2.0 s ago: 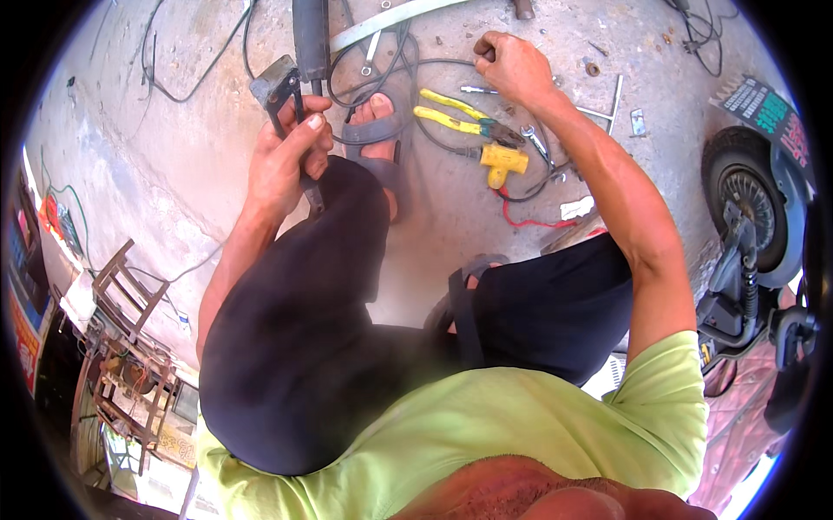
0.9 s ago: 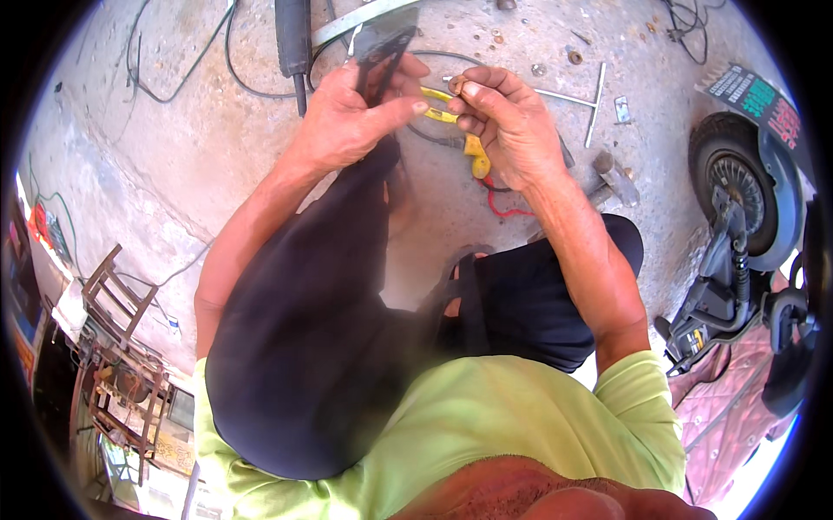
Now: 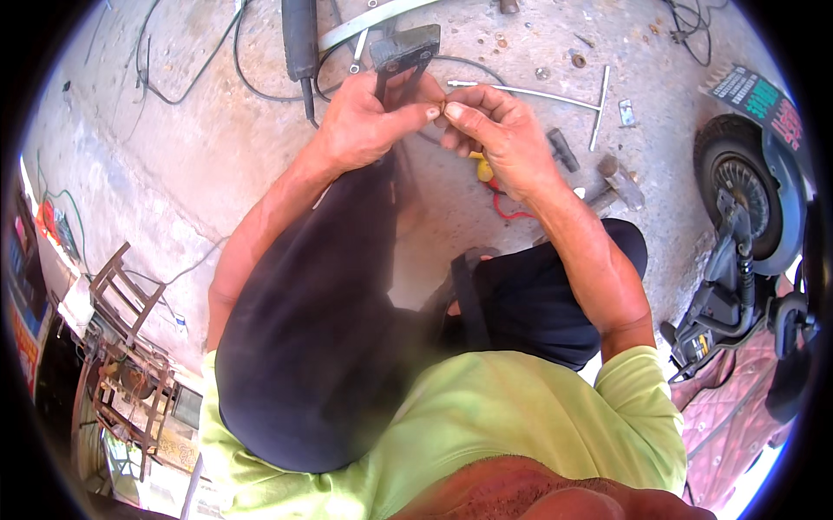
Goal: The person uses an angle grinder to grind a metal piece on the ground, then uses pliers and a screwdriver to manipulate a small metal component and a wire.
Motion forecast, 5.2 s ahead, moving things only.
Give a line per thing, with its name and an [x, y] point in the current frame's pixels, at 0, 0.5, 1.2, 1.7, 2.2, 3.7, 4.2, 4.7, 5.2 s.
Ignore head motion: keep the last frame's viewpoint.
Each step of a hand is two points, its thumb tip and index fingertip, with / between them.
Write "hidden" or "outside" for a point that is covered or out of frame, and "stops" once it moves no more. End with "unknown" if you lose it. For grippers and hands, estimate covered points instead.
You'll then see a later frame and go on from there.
metal plate bracket with black forked arm: [404, 61] [421, 67] [436, 78] [434, 72] [440, 71] [492, 34] [452, 27] stops
small rusty bolt: [442, 108] [467, 62] hidden hidden hidden hidden hidden hidden hidden
left hand: [429, 113]/[437, 101] [430, 102]/[445, 94] [422, 101]/[427, 82] [430, 104]/[429, 87] [438, 102]/[439, 90] [491, 56]/[490, 52] [450, 50]/[452, 45] stops
right hand: [447, 111]/[443, 106] [478, 77]/[479, 71] [463, 74]/[453, 77] [459, 70]/[448, 74] [468, 77]/[475, 76] [592, 72]/[598, 75] [648, 39]/[654, 40] [641, 35]/[643, 33] [646, 28]/[650, 29]

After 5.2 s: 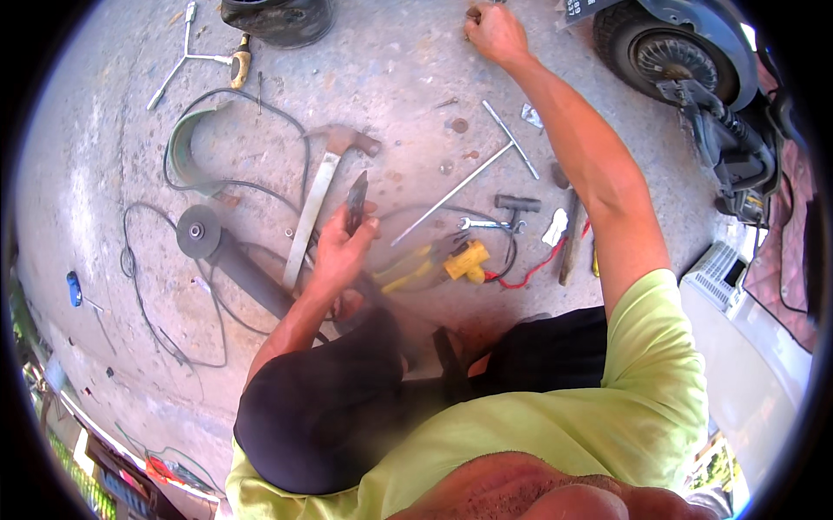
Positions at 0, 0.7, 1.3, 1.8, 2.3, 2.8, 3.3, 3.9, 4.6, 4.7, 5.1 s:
metal plate bracket with black forked arm: [357, 201] [350, 140] [372, 142] [378, 154] [387, 165] [383, 171] [394, 174] [412, 182] stops
small rusty bolt: hidden [400, 156] [428, 169] [416, 172] [419, 170] [423, 168] [414, 174] hidden hidden hidden hidden
left hand: [372, 223]/[370, 212] [384, 164]/[380, 152] [409, 167]/[405, 163] [407, 181]/[405, 169] [406, 192]/[412, 178] [404, 195]/[413, 185] [411, 198]/[418, 196] [411, 200]/[411, 186] [421, 207]/[410, 176] stops
right hand: [472, 20]/[475, 14] [408, 146]/[396, 151] [429, 177]/[430, 167] [420, 183]/[422, 175] [417, 183]/[423, 172] [427, 175]/[432, 160] [420, 184]/[420, 169] [426, 178]/[426, 170] [431, 176]/[422, 175] stops

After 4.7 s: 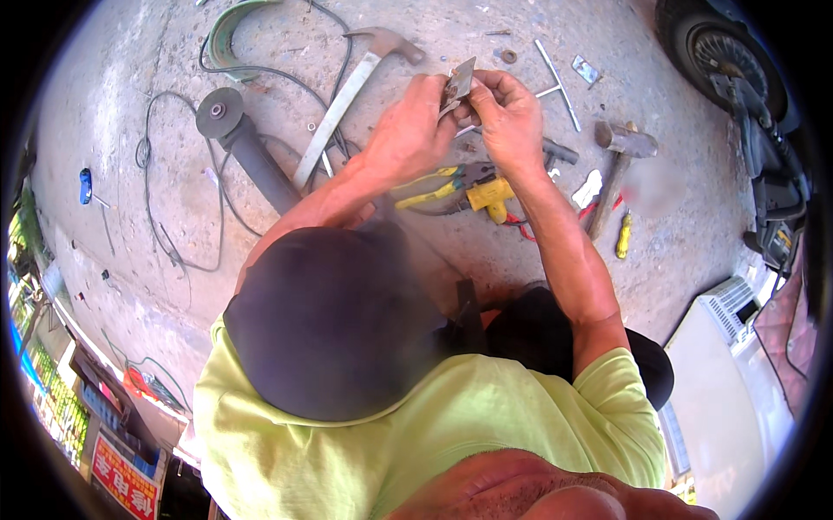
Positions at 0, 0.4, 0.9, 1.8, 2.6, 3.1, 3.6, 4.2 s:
metal plate bracket with black forked arm: [457, 87] [456, 92] [447, 90] [448, 91] [442, 83] [477, 100] [499, 90] [459, 86]
left hand: [455, 115]/[449, 81] [453, 118]/[450, 80] [460, 131]/[456, 99] [454, 122]/[445, 78] [447, 119]/[430, 73] [468, 143]/[459, 101] [419, 99]/[423, 90] [451, 106]/[450, 70]
right hand: [470, 83]/[462, 84] [470, 84]/[462, 87] [462, 86]/[463, 85] [460, 87]/[458, 79] [443, 103]/[449, 73] [465, 98]/[466, 96] [494, 79]/[491, 80] [460, 95]/[456, 80]

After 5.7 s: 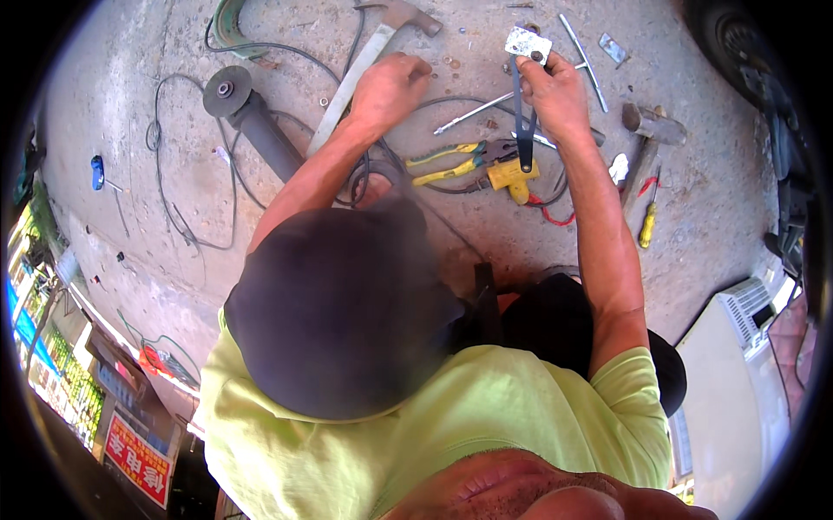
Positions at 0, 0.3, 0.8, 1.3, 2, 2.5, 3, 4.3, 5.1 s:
metal plate bracket with black forked arm: [526, 68] [522, 71] [515, 77] [535, 72] [566, 64] [587, 66] [575, 79] [506, 71] [500, 74]
left hand: [424, 78]/[423, 69] [434, 79]/[432, 67] [437, 74]/[434, 65] [434, 82]/[440, 76] [437, 93]/[441, 84] [444, 85]/[446, 77] [447, 82]/[448, 72] [479, 65]/[481, 63] [476, 71]/[473, 66]
right hand: [519, 61]/[515, 65] [516, 64]/[513, 67] [507, 70]/[504, 74] [528, 62]/[527, 67] [558, 55]/[556, 59] [582, 56]/[579, 61] [570, 70]/[567, 74] [499, 77]/[515, 80] [491, 79]/[499, 82]

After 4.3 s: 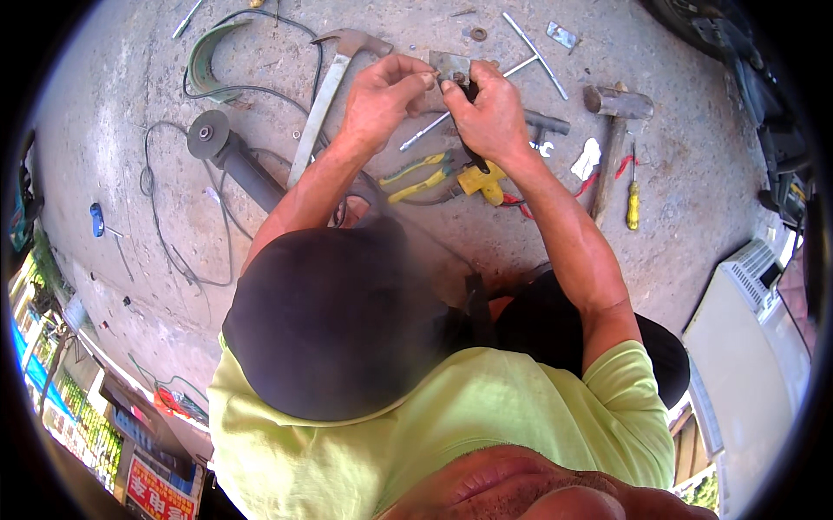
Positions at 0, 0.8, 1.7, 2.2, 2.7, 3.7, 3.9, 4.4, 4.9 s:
metal plate bracket with black forked arm: [454, 78] [450, 82] [445, 88] [444, 90] [441, 90] [438, 95] stops
left hand: [427, 77]/[430, 75] [427, 84]/[424, 79] [415, 93]/[425, 81] [413, 93]/[423, 82] [413, 94]/[413, 84] [412, 103]/[414, 89] stops
right hand: [448, 84]/[465, 85] [441, 88]/[452, 90] [440, 92]/[441, 87] [439, 94]/[443, 90] [438, 94]/[442, 91] [432, 102]/[435, 95] stops

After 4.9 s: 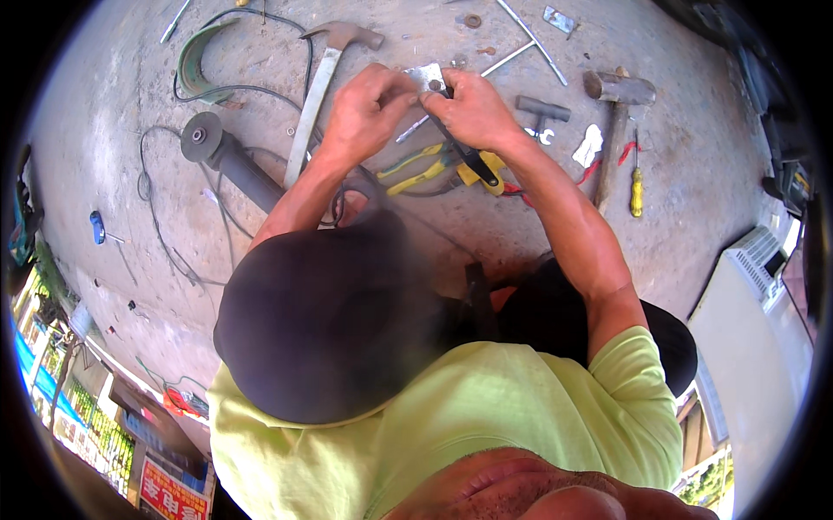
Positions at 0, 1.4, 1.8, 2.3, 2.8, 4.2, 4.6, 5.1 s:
metal plate bracket with black forked arm: [431, 88] [447, 87] [455, 84] [503, 77] [526, 75] [474, 82] stops
left hand: [408, 98]/[408, 86] [424, 100]/[436, 93] [429, 96]/[436, 74] [442, 70]/[442, 62] [490, 53]/[488, 48] [452, 80]/[449, 70] [405, 67]/[411, 49] [387, 96]/[385, 90]
right hand: [425, 96]/[430, 91] [443, 103]/[444, 101] [451, 94]/[447, 92] [503, 84]/[512, 83] [522, 79]/[527, 79] [468, 87]/[467, 87] stops

